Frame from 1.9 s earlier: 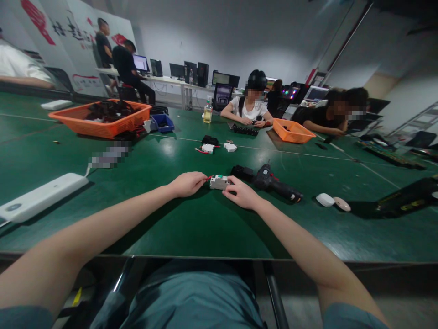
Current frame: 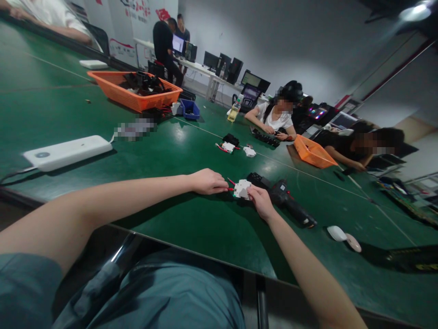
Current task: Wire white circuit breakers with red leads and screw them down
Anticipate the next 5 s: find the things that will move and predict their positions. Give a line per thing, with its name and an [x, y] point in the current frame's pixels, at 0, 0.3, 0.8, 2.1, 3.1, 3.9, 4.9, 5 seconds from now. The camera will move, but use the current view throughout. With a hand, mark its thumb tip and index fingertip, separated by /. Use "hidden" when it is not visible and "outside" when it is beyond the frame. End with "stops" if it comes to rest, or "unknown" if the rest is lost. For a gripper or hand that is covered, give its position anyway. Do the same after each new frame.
short red wire lead: [232, 181] [232, 181] [232, 181] [232, 181] [232, 181] [232, 181] [246, 191] [247, 191]
right hand: [247, 188]/[251, 200] [246, 189]/[250, 200] [244, 191]/[246, 201] [242, 193]/[243, 198] [236, 201]/[236, 202] [268, 184]/[264, 184] [254, 194]/[253, 193] [254, 194]/[252, 193]

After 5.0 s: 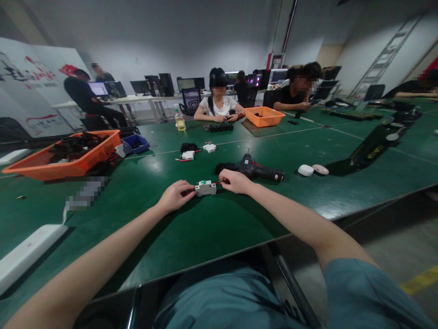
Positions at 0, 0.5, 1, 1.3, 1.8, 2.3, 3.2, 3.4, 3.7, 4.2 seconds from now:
right hand: [223, 183]/[221, 183] [221, 182]/[221, 181] [223, 180]/[221, 181] [223, 179]/[221, 179] [223, 178]/[222, 178] [224, 178]/[222, 178] [224, 179]/[222, 179] [223, 179]/[222, 178] [222, 178]/[220, 178] [223, 174]/[220, 172]

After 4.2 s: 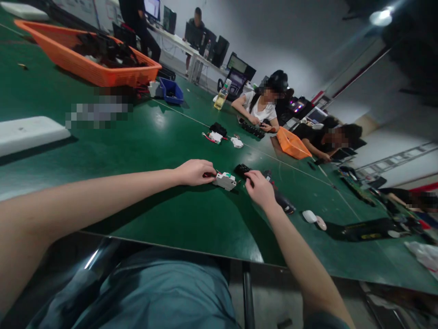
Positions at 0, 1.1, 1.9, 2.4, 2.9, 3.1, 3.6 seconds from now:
black cordless drill: [279, 198] hidden [274, 196] [272, 193] [272, 194] [271, 196] [270, 198]

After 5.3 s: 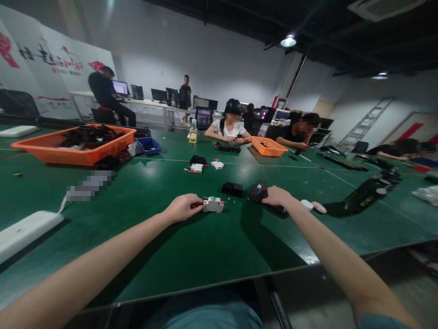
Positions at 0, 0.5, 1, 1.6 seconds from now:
white circuit breaker: [214, 205] [215, 204] [204, 199] [205, 197]
short red wire lead: [203, 203] [204, 203] [193, 197] [191, 195]
left hand: [203, 207]/[204, 206] [204, 207]/[204, 206] [196, 201]/[197, 199] [196, 199]/[196, 196]

